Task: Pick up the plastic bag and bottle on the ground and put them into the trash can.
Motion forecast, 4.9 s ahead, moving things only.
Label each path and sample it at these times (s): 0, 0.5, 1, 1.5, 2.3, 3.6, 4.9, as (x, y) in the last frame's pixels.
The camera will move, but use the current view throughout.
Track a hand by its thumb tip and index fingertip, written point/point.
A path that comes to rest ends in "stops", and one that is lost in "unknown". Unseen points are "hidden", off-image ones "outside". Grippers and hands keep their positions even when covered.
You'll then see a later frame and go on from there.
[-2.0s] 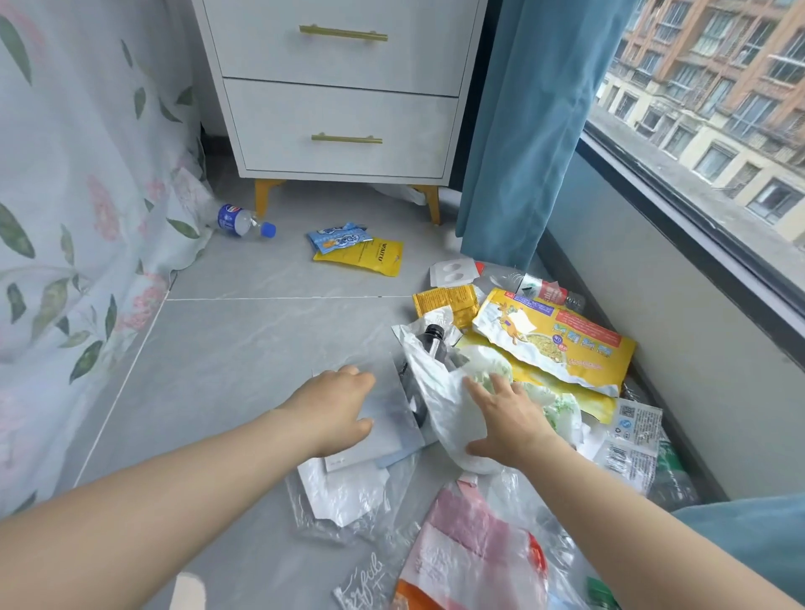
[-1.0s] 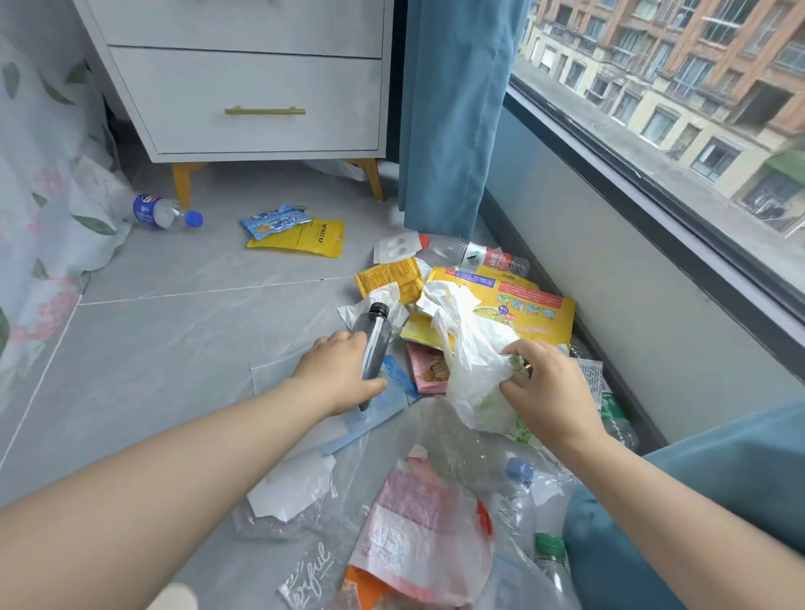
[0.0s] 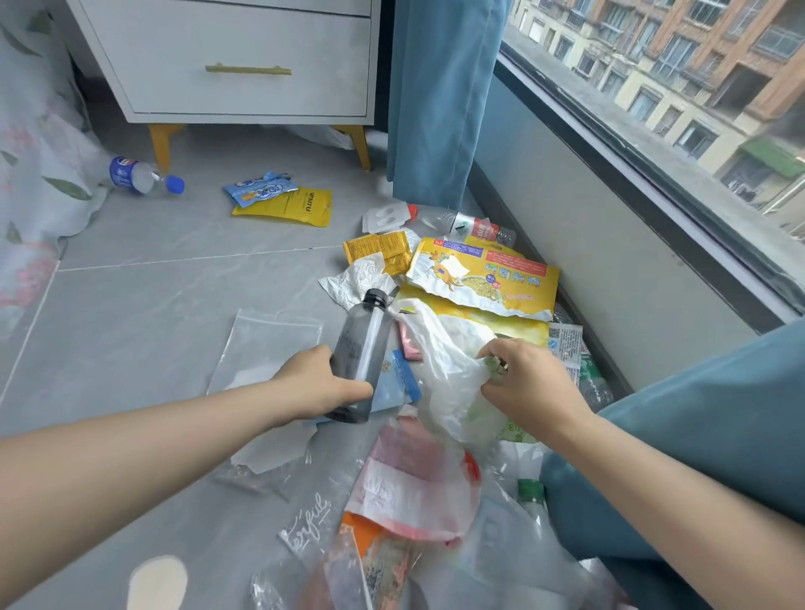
dark translucent bottle with black cap: (360, 355) (311, 401) (307, 408) (308, 407) (275, 68) hidden hidden
white plastic bag with green print: (453, 371) (429, 426) (445, 424) (443, 416) (540, 57) hidden hidden
pink and red printed plastic bag: (415, 482) (415, 482) (415, 482) (396, 460) (480, 156) hidden hidden
left hand: (372, 390)/(347, 377) (323, 438)/(295, 411) (318, 449)/(293, 418) (318, 448)/(292, 421) (299, 151)/(267, 128) unknown
right hand: (493, 378)/(478, 352) (398, 529)/(412, 408) (406, 542)/(408, 425) (414, 478)/(425, 465) (524, 127)/(604, 72) unknown

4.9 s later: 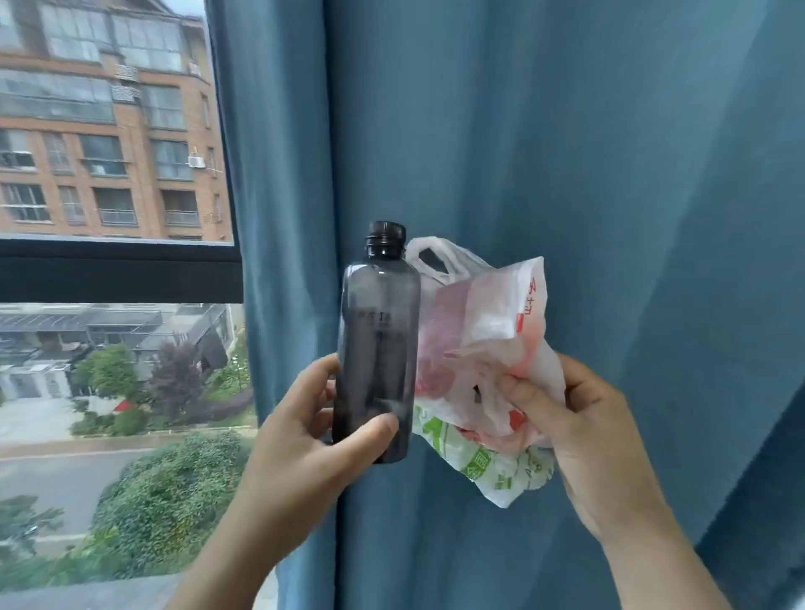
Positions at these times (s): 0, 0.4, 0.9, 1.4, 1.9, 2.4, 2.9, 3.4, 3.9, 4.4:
dark translucent bottle with black cap: (377, 346) (663, 379) outside outside outside outside outside outside outside hidden
white plastic bag with green print: (484, 384) outside outside outside outside outside outside outside outside outside
pink and red printed plastic bag: (481, 352) outside outside outside outside outside outside outside outside outside
left hand: (392, 429)/(383, 377) (744, 474)/(693, 405) outside outside outside outside outside outside outside outside
right hand: (500, 383)/(492, 367) outside outside outside outside outside outside outside outside outside

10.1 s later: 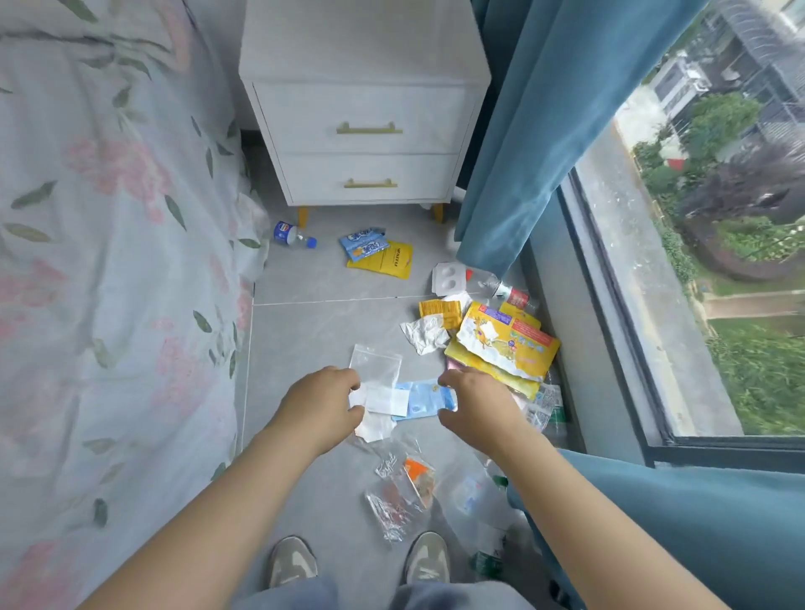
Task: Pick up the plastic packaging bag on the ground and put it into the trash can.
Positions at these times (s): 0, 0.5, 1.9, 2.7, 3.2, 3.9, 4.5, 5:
clear plastic bags with white labels: (375, 396) (375, 396) (381, 401) (368, 415) (352, 414) (328, 416) (326, 424) (328, 427)
blue snack pouch: (424, 400) (424, 400) (421, 401) (415, 404) (420, 381) (387, 422) (381, 424) (389, 414)
left hand: (360, 400)/(358, 383) (366, 395)/(364, 383) (389, 406)/(360, 376) (374, 408)/(363, 399) (359, 401)/(344, 389) (333, 400)/(320, 389) (333, 408)/(317, 394) (336, 412)/(323, 401)
right hand: (443, 407)/(439, 377) (411, 398)/(408, 377) (427, 407)/(426, 386) (421, 407)/(428, 392) (436, 393)/(437, 390) (402, 414)/(401, 412) (385, 426)/(370, 391) (395, 412)/(397, 406)

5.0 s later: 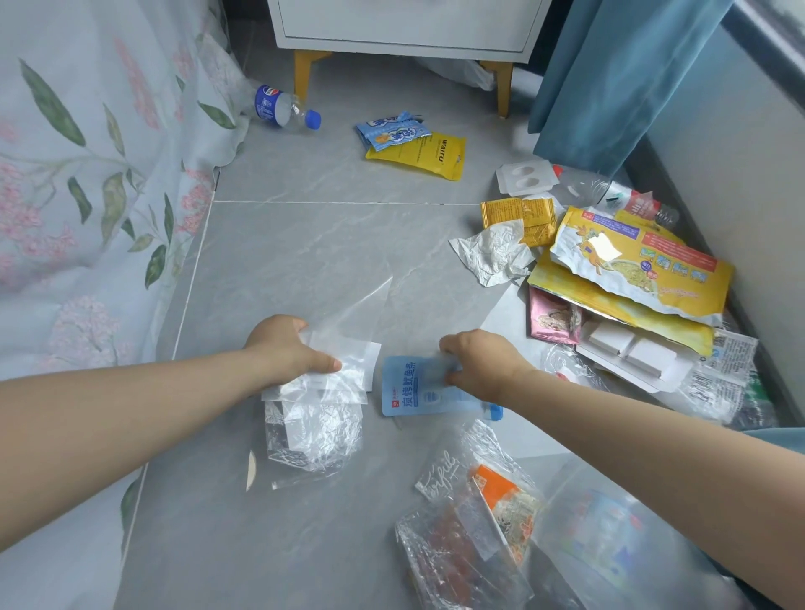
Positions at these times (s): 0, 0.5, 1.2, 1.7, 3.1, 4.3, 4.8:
clear plastic bags with white labels: (323, 394) (336, 409) (327, 409) (333, 410) (337, 414) (342, 413) (374, 318)
blue snack pouch: (430, 386) (491, 337) (451, 510) (452, 523) (470, 437) (494, 391) (539, 238)
clear and orange snack wrappers: (472, 519) (472, 519) (472, 519) (445, 565) (458, 500) (470, 440) (500, 281)
left hand: (340, 365)/(317, 348) (358, 376)/(335, 356) (352, 376)/(319, 338) (359, 379)/(332, 349) (361, 382)/(343, 364) (368, 378)/(349, 357) (379, 272)/(361, 258)
right hand: (448, 371)/(452, 361) (501, 342)/(505, 331) (468, 508)/(477, 496) (496, 511)/(490, 503) (468, 477)/(506, 412) (511, 421)/(517, 401) (560, 267)/(578, 253)

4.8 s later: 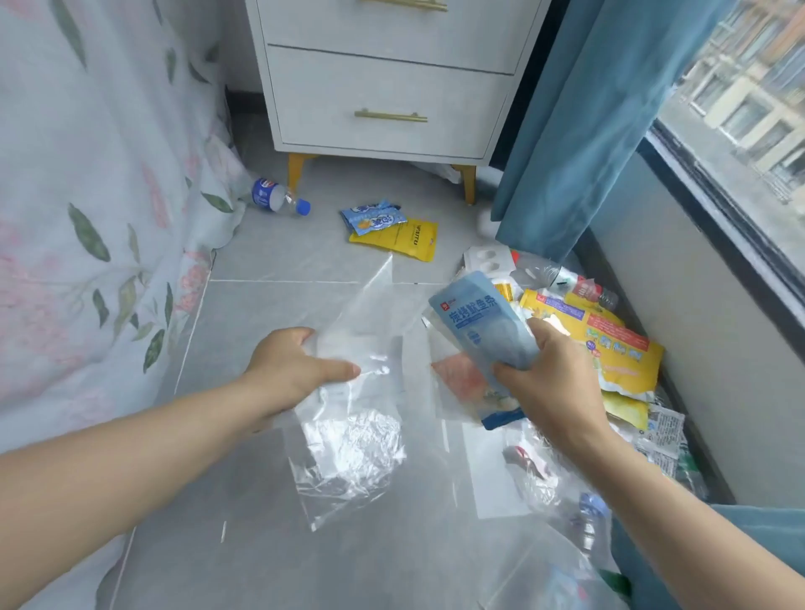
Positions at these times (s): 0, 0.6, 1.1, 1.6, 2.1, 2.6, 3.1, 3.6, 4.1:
clear plastic bags with white labels: (351, 409) outside hidden hidden hidden hidden hidden hidden hidden
blue snack pouch: (487, 342) outside hidden hidden hidden hidden hidden hidden hidden
clear and orange snack wrappers: (458, 375) outside hidden hidden hidden hidden hidden hidden hidden
left hand: (355, 370)/(341, 355) outside unknown
right hand: (504, 368)/(518, 356) outside unknown

